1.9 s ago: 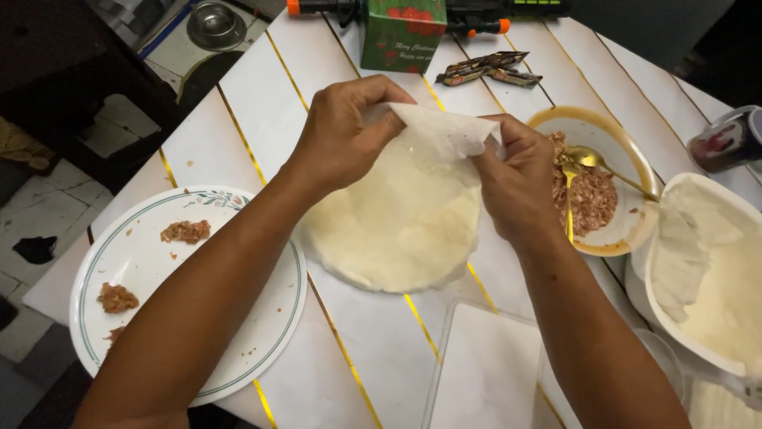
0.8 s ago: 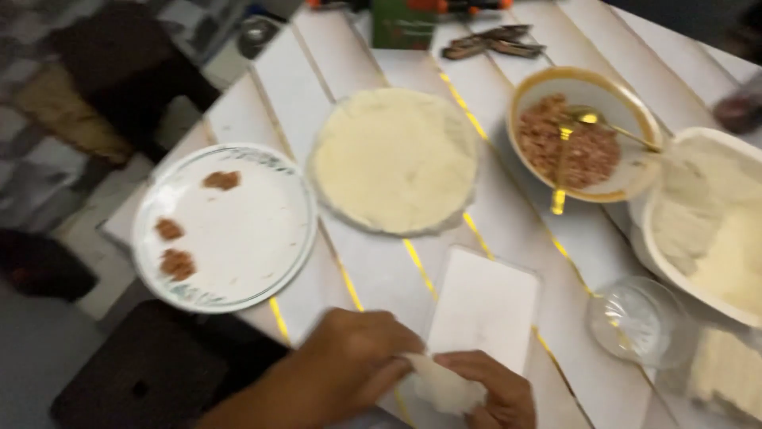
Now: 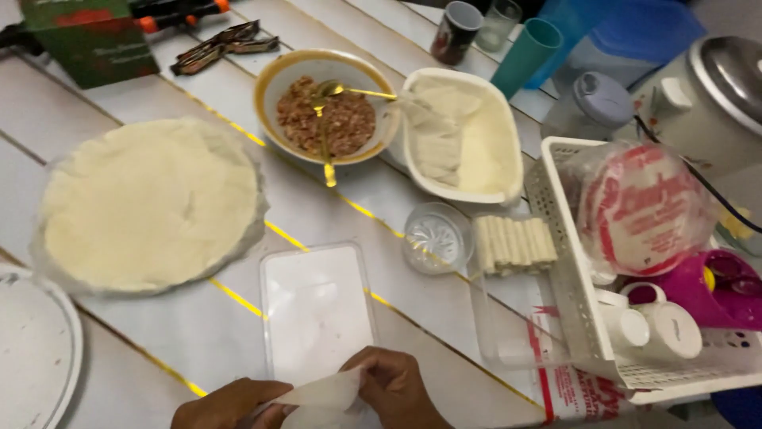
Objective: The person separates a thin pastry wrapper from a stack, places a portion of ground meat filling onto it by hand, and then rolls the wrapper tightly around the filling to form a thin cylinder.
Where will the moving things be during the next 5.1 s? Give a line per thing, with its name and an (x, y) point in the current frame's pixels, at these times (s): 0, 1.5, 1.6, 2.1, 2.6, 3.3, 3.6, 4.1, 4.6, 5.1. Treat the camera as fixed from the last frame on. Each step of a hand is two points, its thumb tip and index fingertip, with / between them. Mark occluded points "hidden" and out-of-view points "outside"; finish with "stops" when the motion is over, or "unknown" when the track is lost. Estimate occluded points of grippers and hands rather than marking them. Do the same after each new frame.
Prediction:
thin pastry wrapper: (324, 399) (386, 286) (401, 257) (444, 174) stops
left hand: (281, 402)/(294, 396) (401, 241)/(393, 248) (414, 208)/(409, 207) (438, 134)/(437, 133) (416, 115)/(427, 99) (56, 180)/(42, 151) (36, 223)/(32, 185) (31, 201)/(22, 166) (6, 178)/outside (42, 182)/(39, 162)
right hand: (354, 371)/(345, 381) (441, 275)/(444, 284) (461, 242)/(457, 244) (484, 146)/(485, 158) (484, 151)/(483, 153) (439, 156)/(448, 143) (261, 221)/(252, 203) (169, 223)/(170, 198) (162, 217)/(153, 199) (191, 195)/(178, 178)

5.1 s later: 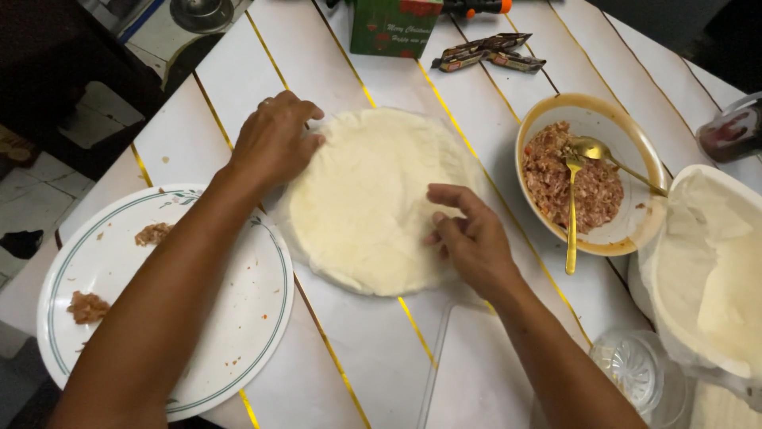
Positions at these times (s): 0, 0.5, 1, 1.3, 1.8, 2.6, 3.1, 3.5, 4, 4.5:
thin pastry wrapper: (375, 200) (375, 197) (370, 201) (366, 205) (367, 211) (359, 210) (355, 200) (351, 215) (364, 245) (363, 254)
left hand: (313, 140)/(318, 119) (314, 135)/(319, 130) (323, 141)/(326, 136) (323, 149)/(327, 146) (332, 168)/(329, 129) (342, 168)/(348, 164) (331, 152)/(339, 151) (327, 181)/(336, 172) (344, 247)/(350, 242) (347, 310)/(350, 284)
right hand: (442, 218)/(433, 192) (477, 167)/(471, 138) (433, 179)/(428, 144) (389, 174)/(391, 131) (388, 164)/(381, 156) (374, 232)/(385, 172) (380, 210)/(376, 210) (385, 218)/(377, 215) (402, 282)/(403, 274) (371, 282)/(375, 290)

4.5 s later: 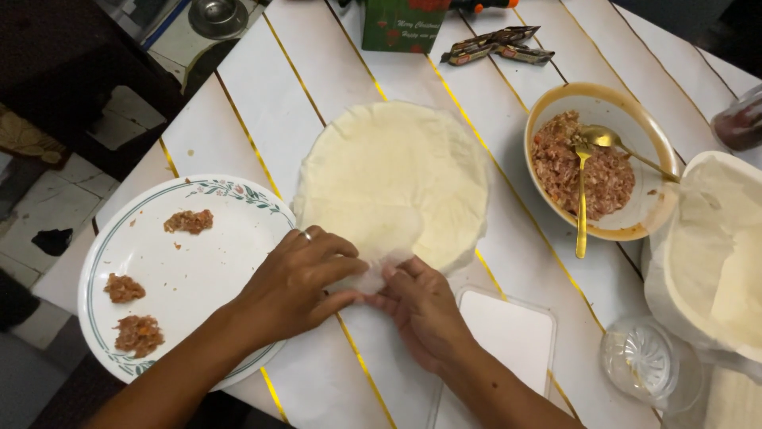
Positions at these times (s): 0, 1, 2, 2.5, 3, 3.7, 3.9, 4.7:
thin pastry wrapper: (375, 244) (377, 246) (370, 220) (367, 226) (362, 227) (360, 218) (372, 214) (396, 208)
left hand: (361, 294)/(363, 269) (332, 282)/(358, 241) (352, 202)/(359, 203) (360, 210)/(366, 215) (361, 207)/(368, 209) (367, 185)/(371, 188) (366, 174)/(371, 178) (404, 176)/(406, 178)
right hand: (383, 267)/(387, 274) (395, 266)/(397, 257) (406, 219)/(411, 181) (368, 247)/(354, 230) (368, 243)/(365, 245) (366, 254)/(360, 256) (360, 262)/(360, 265) (372, 238)/(362, 233)

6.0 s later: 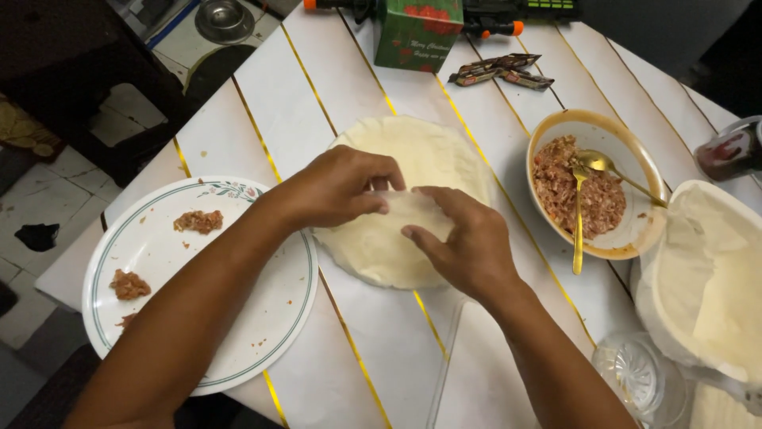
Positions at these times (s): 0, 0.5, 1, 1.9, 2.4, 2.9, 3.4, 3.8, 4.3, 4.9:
thin pastry wrapper: (399, 220) (397, 224) (424, 220) (456, 234) (477, 225) (520, 226) (525, 405) (481, 393) (488, 383) (476, 376)
thin pastry wrapper: hidden hidden hidden hidden hidden (393, 245) (372, 229) (373, 231) (376, 231) (377, 240)
left hand: (382, 211)/(399, 193) (363, 236)/(375, 189) (339, 246)/(354, 225) (332, 251)/(345, 224) (325, 250)/(337, 222) (317, 250)/(332, 227) (320, 249)/(326, 224) (321, 250)/(328, 225) (325, 250)/(334, 224) (331, 235)/(340, 209)
right hand: (410, 231)/(417, 189) (412, 207)/(411, 204) (464, 189)/(464, 195) (510, 198)/(510, 198) (531, 191)/(532, 194) (571, 196)/(571, 195) (530, 358)/(527, 345) (506, 347)/(523, 372) (528, 349)/(548, 380) (511, 332)/(524, 319)

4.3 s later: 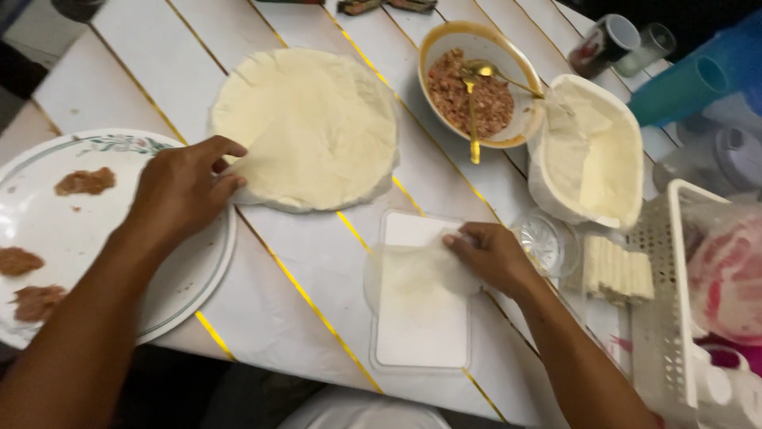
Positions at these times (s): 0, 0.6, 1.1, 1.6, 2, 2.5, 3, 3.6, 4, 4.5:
thin pastry wrapper: (286, 155) (285, 159) (285, 155) (265, 154) (257, 151) (250, 151) (282, 149) (311, 126) (340, 166) (403, 349)
left hand: (237, 181)/(241, 156) (236, 160)/(239, 132) (256, 129)/(250, 104) (247, 124)/(243, 108) (243, 122)/(237, 110) (218, 117)/(217, 114) (274, 163)/(237, 94) (287, 123)/(303, 109) (324, 156)/(340, 139) (375, 332)/(408, 304)
right hand: (446, 236)/(466, 256) (432, 228)/(442, 215) (356, 186)/(357, 174) (284, 174)/(283, 160) (262, 188)/(268, 161) (275, 142)/(272, 136) (283, 99)/(277, 94) (321, 77)/(322, 79) (410, 134)/(404, 107) (415, 337)/(426, 251)

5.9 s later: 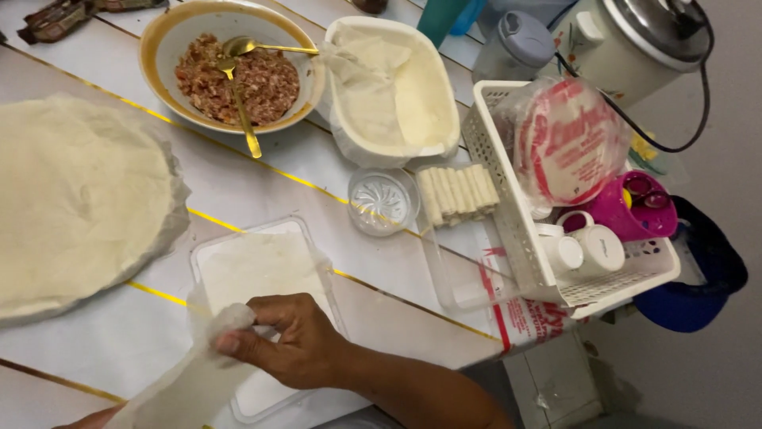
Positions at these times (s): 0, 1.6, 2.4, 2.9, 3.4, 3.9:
thin pastry wrapper: (190, 381) (530, 208) (545, 153) (457, 173) stops
left hand: (209, 14)/(228, 10) (291, 396)/(287, 339) unknown
right hand: (223, 340)/(216, 342) (534, 158)/(525, 162) (571, 126)/(588, 112) (478, 186)/(502, 162) (306, 287)/(299, 250) (297, 287)/(295, 252)

